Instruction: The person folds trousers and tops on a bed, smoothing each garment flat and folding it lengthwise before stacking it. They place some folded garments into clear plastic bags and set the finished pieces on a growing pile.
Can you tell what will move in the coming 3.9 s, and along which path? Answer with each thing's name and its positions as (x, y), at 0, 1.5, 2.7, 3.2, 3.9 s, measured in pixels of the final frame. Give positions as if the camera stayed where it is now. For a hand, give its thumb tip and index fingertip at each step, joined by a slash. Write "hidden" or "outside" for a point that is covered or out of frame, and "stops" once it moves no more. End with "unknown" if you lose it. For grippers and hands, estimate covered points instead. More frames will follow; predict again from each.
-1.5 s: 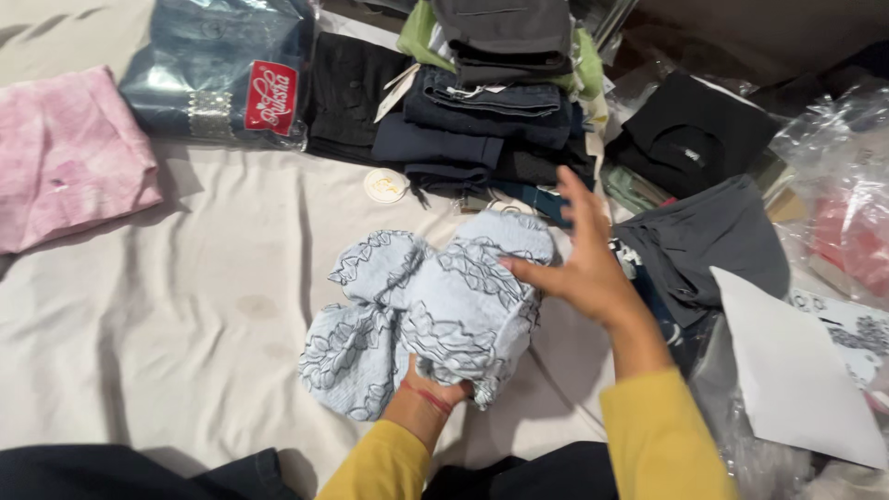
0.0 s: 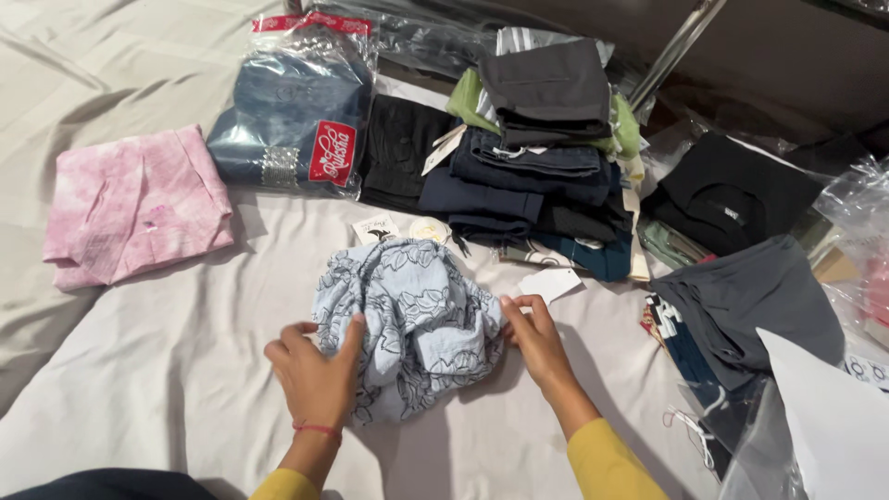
light blue floral-patterned garment: (406, 325) (164, 197) hidden hidden hidden
cream long-sleeved top: hidden outside outside (755, 396) outside
left hand: (357, 327)/(311, 334) (357, 243)/(357, 212) (790, 188)/(792, 193) (530, 236)/(531, 194) (697, 114)/(694, 97)
right hand: (505, 310)/(507, 312) (384, 252)/(412, 231) outside (750, 466)/(765, 412) outside

